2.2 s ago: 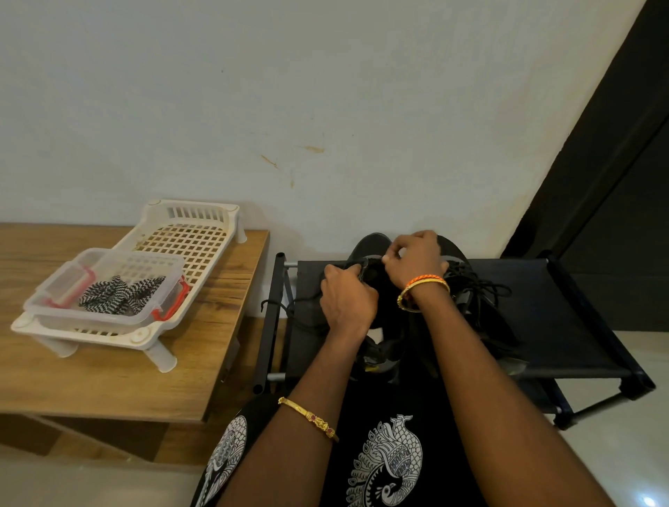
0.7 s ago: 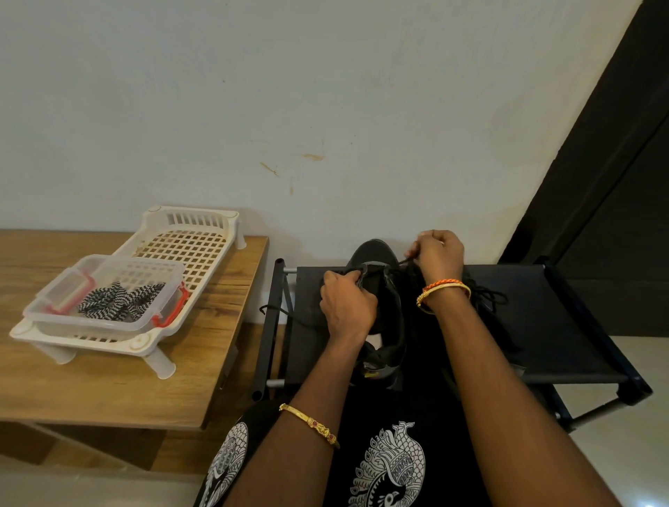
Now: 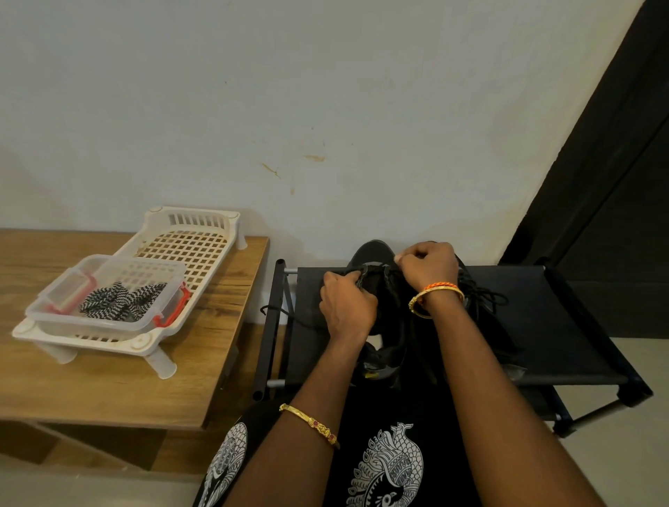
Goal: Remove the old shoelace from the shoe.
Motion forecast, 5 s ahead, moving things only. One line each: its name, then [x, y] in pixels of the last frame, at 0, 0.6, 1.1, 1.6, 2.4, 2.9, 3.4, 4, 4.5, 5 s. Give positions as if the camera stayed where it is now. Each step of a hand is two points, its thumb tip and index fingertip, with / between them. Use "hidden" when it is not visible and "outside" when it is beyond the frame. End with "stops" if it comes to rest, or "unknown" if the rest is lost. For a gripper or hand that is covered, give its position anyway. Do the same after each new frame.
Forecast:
black shoelace: [391, 263] [368, 272] [398, 252] [369, 270] [421, 247] [369, 266] [386, 271] [374, 264] [383, 270] [382, 268]
left hand: [358, 286]/[359, 270] [360, 285]/[361, 273] [358, 286]/[357, 272] [361, 290]/[360, 275] [361, 288]/[359, 274] [367, 269]/[369, 256] [387, 270]/[387, 264] [363, 262]/[366, 266] [382, 271]/[380, 259] [377, 263]/[370, 261]
right hand: [402, 259]/[394, 260] [374, 276]/[373, 278] [414, 247]/[408, 252] [379, 265]/[376, 268] [430, 249]/[426, 249] [382, 290]/[389, 281] [404, 273]/[404, 281] [396, 279]/[394, 283] [398, 288]/[394, 287] [399, 284]/[396, 287]

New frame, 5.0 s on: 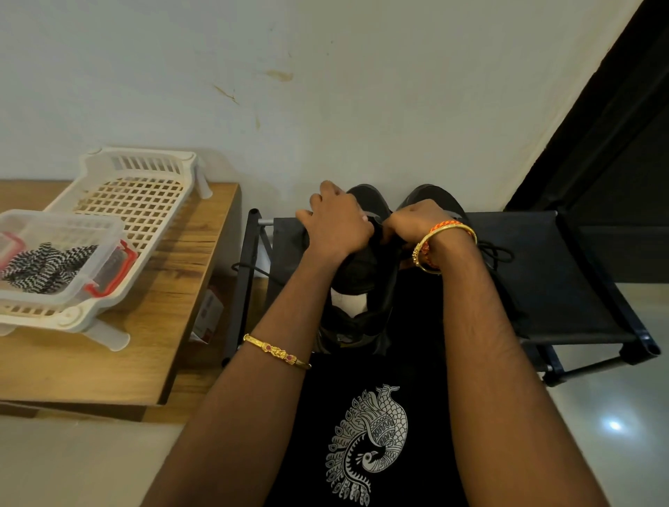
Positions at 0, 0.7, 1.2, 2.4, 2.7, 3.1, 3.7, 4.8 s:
black shoelace: [369, 218] [373, 218] [352, 200] [335, 191] [360, 208] [368, 216] [346, 205] [361, 214]
left hand: [362, 213]/[355, 210] [369, 219]/[371, 214] [336, 195]/[347, 192] [308, 177]/[313, 177] [360, 212]/[363, 206] [357, 211]/[359, 210] [346, 201]/[350, 197] [364, 217]/[363, 200]

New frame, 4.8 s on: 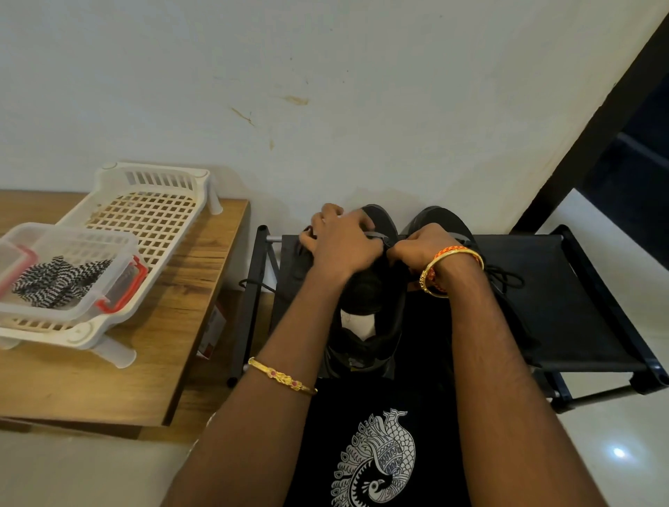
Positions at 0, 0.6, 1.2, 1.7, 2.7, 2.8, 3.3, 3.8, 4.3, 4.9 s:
black shoelace: [370, 235] [309, 247] [293, 254] [353, 245] [352, 239] [352, 240] [398, 191] [363, 238] [392, 195] [361, 238]
left hand: [373, 238]/[372, 221] [348, 228]/[346, 236] [374, 258]/[348, 242] [370, 258]/[334, 241] [359, 259]/[339, 238] [358, 257]/[343, 236] [361, 261]/[339, 243] [360, 261]/[342, 237] [360, 262]/[338, 242] [362, 261]/[338, 241]
right hand: [388, 262]/[394, 265] [389, 261]/[395, 265] [389, 245]/[386, 232] [370, 241]/[362, 240] [372, 241]/[365, 241] [367, 238]/[362, 241] [409, 172]/[411, 169] [373, 243]/[370, 245] [400, 175]/[403, 174] [367, 235]/[367, 239]

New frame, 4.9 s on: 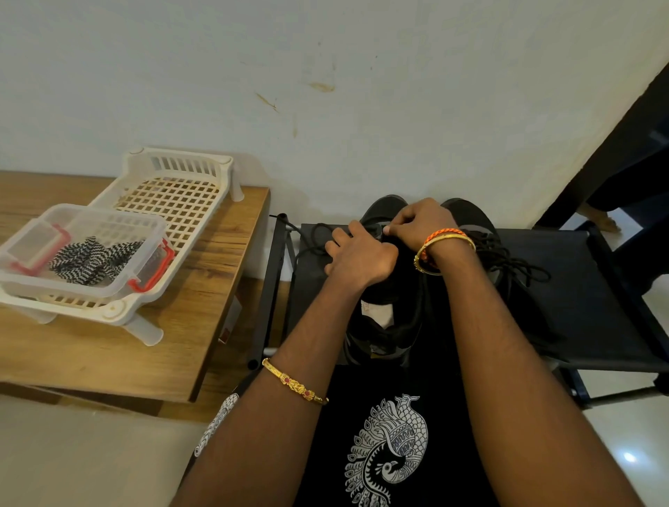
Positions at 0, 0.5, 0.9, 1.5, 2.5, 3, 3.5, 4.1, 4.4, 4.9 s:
black shoelace: [383, 228] [435, 184] [384, 231] [421, 208] [394, 222] [393, 178] [420, 171] [399, 182] [422, 178] [389, 198]
left hand: [383, 251]/[358, 231] [383, 252]/[359, 231] [382, 251]/[359, 231] [382, 250]/[358, 231] [368, 222]/[355, 217] [381, 192]/[380, 192] [403, 223]/[397, 223] [359, 163]/[371, 156] [376, 189]/[380, 185] [378, 192]/[379, 191]
right hand: [388, 225]/[389, 230] [442, 160]/[439, 159] [388, 232]/[392, 236] [415, 192]/[417, 194] [392, 221]/[406, 226] [401, 162]/[392, 170] [425, 155]/[420, 163] [389, 170]/[389, 191] [439, 153]/[437, 166] [384, 185]/[377, 215]

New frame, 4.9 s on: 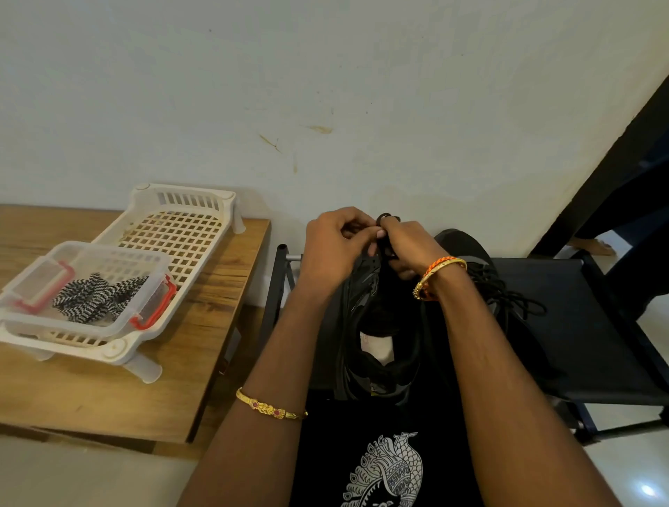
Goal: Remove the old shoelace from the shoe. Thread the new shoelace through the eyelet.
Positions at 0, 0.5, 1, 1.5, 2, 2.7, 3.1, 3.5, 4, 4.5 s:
black sneaker: [380, 315] [380, 315] [384, 315] [383, 317] [363, 300] [363, 300] [363, 300] [363, 300] [363, 300] [375, 324]
black sneaker: [489, 300] [489, 300] [489, 300] [489, 300] [489, 300] [489, 300] [489, 300] [489, 300] [489, 300] [475, 318]
black shoelace: [386, 234] [397, 224] [418, 222] [413, 266] [408, 245] [240, 253] [203, 244] [197, 250] stops
left hand: [375, 228]/[376, 226] [385, 230]/[385, 230] [393, 285]/[370, 236] [373, 290]/[373, 233] [332, 246]/[317, 227] [153, 276]/[144, 260] [130, 261]/[123, 250] [147, 266]/[142, 250] [271, 239]/[265, 231] [349, 321]/[352, 288]
right hand: [381, 220]/[374, 250] [390, 212]/[381, 228] [402, 222]/[399, 223] [393, 278]/[407, 275] [388, 248]/[391, 251] [223, 251]/[228, 253] [210, 241]/[206, 227] [214, 233]/[223, 212] [338, 199]/[333, 207] [524, 340]/[513, 304]

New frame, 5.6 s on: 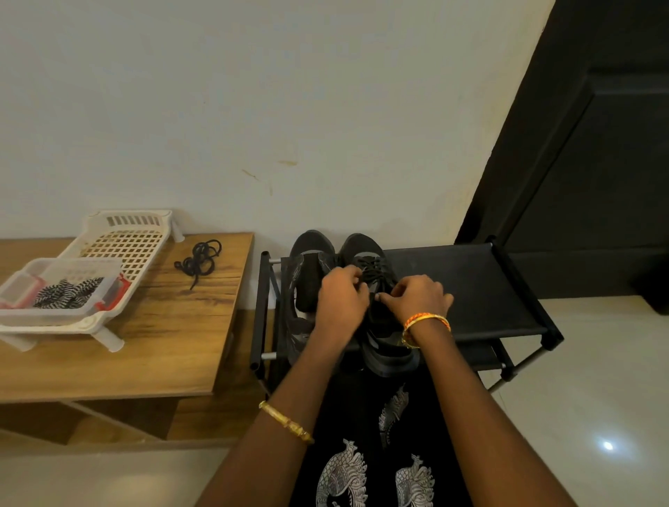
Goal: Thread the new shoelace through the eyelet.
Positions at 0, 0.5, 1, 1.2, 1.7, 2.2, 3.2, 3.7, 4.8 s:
black shoelace: [374, 275] [372, 273] [375, 274] [375, 276] [373, 271] [408, 234] [382, 268] [374, 274] [289, 210]
left hand: [362, 282]/[359, 271] [374, 292]/[369, 276] [371, 291]/[370, 280] [371, 292]/[370, 278] [372, 292]/[369, 276] [371, 292]/[369, 277] [371, 292]/[369, 276] [382, 281]/[377, 277] [306, 155]/[320, 157]
right hand: [383, 289]/[394, 293] [388, 279]/[395, 289] [390, 293]/[392, 304] [388, 297]/[393, 311] [384, 267]/[385, 274] [428, 202]/[422, 202] [395, 249]/[395, 245] [396, 300]/[404, 280] [394, 294]/[400, 285]

